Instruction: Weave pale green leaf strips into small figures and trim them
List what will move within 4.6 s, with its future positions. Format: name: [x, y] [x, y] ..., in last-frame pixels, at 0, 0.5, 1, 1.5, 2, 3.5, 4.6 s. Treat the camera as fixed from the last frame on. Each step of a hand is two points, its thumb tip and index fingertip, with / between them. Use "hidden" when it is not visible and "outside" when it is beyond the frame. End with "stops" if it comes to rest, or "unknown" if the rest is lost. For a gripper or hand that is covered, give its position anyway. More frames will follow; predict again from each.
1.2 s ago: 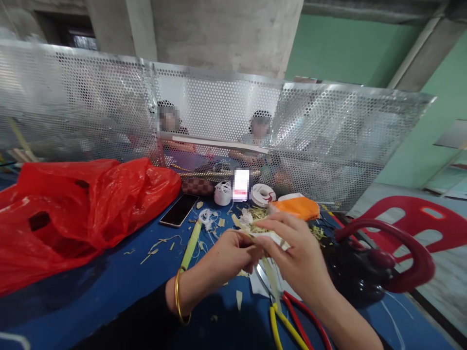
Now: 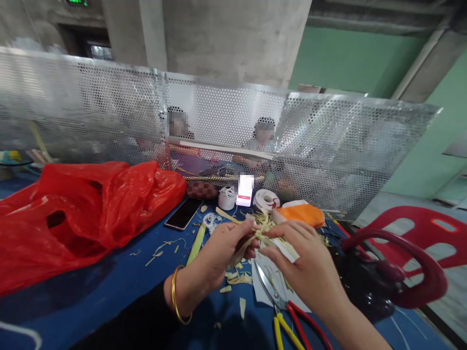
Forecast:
pale green woven leaf strips: [261, 236] [262, 234] [262, 232] [265, 236] [268, 242] [254, 226] [256, 230]
left hand: [258, 218]/[262, 239] [271, 234]/[266, 239] [263, 228]/[260, 232] [268, 239]/[267, 241] [272, 251]/[271, 253] [255, 217]/[258, 226] [262, 233]/[256, 224]
right hand: [263, 245]/[268, 241] [271, 242]/[268, 247] [271, 242]/[267, 251] [268, 230]/[265, 233] [269, 234]/[270, 242] [272, 244]/[268, 246] [259, 249]/[254, 263]

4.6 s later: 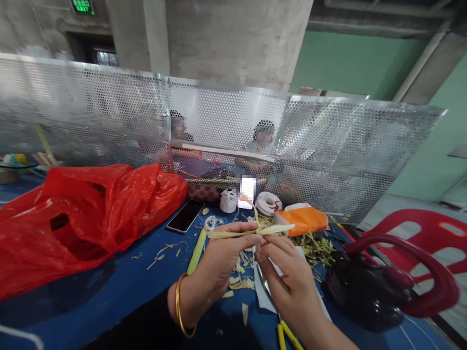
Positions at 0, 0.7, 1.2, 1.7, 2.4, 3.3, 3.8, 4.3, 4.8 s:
pale green woven leaf strips: [259, 233] [262, 235] [263, 235] [260, 235] [270, 245] [262, 242] [264, 241] [265, 245] [257, 237]
left hand: [265, 237]/[259, 227] [263, 234]/[264, 227] [268, 235]/[265, 245] [261, 224]/[264, 238] [271, 249]/[271, 258] [264, 237]/[262, 240] [269, 239]/[264, 241] [264, 246]/[265, 241] [257, 230]/[259, 227]
right hand: [262, 253]/[257, 268] [266, 245]/[264, 251] [269, 249]/[266, 261] [273, 245]/[270, 253] [269, 240]/[273, 248] [263, 243]/[261, 251] [267, 241]/[261, 242] [263, 241]/[261, 249] [268, 246]/[264, 239]

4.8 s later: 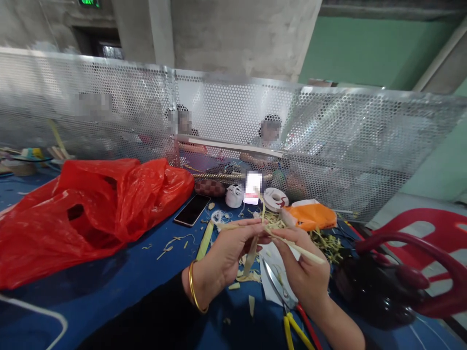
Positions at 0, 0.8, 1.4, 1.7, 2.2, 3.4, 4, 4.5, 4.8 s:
pale green woven leaf strips: [265, 231] [258, 227] [273, 239] [275, 243] [270, 234] [264, 231] [261, 227] [274, 235] [273, 239]
left hand: [265, 224]/[267, 222] [260, 220]/[265, 222] [283, 242]/[278, 240] [281, 245]/[278, 244] [272, 232]/[269, 227] [271, 232]/[268, 222] [268, 222]/[263, 217] [279, 240]/[278, 240] [280, 250]/[277, 249]
right hand: [276, 240]/[272, 233] [276, 255]/[260, 247] [279, 228]/[278, 231] [280, 228]/[280, 236] [279, 239]/[276, 235] [274, 250]/[261, 244] [269, 242]/[274, 262] [279, 227]/[275, 231] [277, 229]/[277, 238]

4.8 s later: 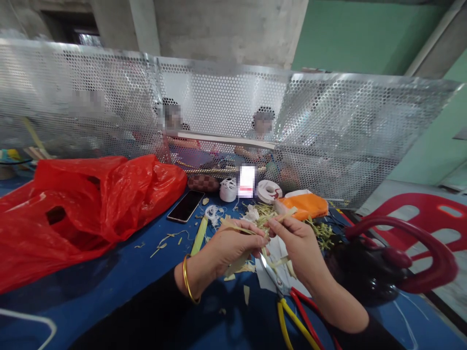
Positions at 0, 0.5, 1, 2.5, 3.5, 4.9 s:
pale green woven leaf strips: [265, 230] [256, 222] [270, 219] [258, 222] [260, 228] [254, 225]
left hand: [271, 241]/[268, 241] [259, 220]/[256, 214] [244, 200]/[275, 216] [261, 219]/[262, 222] [265, 230]/[264, 231] [265, 220]/[264, 225]
right hand: [269, 220]/[269, 229] [263, 228]/[262, 229] [283, 213]/[279, 217] [264, 228]/[258, 221] [259, 229]/[269, 247] [260, 239]/[254, 237]

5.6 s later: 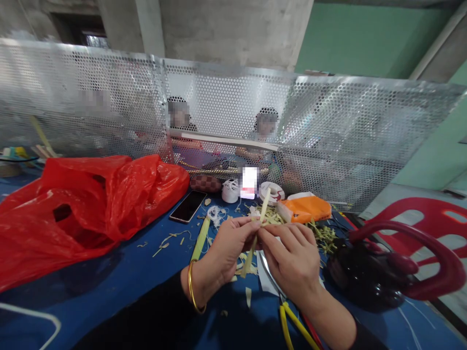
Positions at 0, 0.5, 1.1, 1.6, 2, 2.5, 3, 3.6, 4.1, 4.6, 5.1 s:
left hand: [268, 224]/[270, 225] [270, 226]/[272, 226] [270, 231]/[272, 230] [261, 224]/[263, 223] [271, 238]/[274, 244] [274, 240]/[274, 246] [265, 224]/[264, 228] [262, 220]/[261, 216] [265, 220]/[264, 217] [268, 223]/[261, 223] [262, 226]/[257, 220]
right hand: [266, 236]/[256, 231] [265, 239]/[256, 238] [268, 224]/[274, 238] [273, 237]/[257, 235] [273, 227]/[270, 233] [271, 226]/[276, 237] [274, 225]/[270, 225] [261, 235]/[259, 241] [281, 218]/[280, 217] [276, 226]/[273, 222] [271, 229]/[271, 242]

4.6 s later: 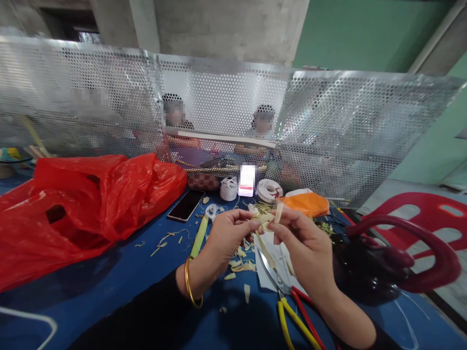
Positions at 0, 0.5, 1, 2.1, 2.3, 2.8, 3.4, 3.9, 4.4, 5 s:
pale green woven leaf strips: [263, 223] [262, 221] [263, 222] [266, 227] [267, 233] [268, 241] [267, 242] [270, 245] [269, 246] [263, 237]
left hand: [265, 220]/[259, 220] [259, 223]/[255, 218] [262, 226]/[258, 224] [260, 234]/[266, 234] [261, 241]/[266, 243] [270, 252]/[270, 261] [278, 249]/[272, 251] [275, 244]/[269, 249] [270, 251]/[269, 253] [267, 237]/[266, 240]
right hand: [273, 223]/[269, 219] [268, 226]/[268, 240] [267, 227]/[269, 240] [267, 222]/[265, 224] [268, 224]/[269, 233] [274, 214]/[276, 224] [275, 219]/[275, 223] [269, 225]/[268, 228] [267, 226]/[266, 229] [273, 223]/[273, 228]

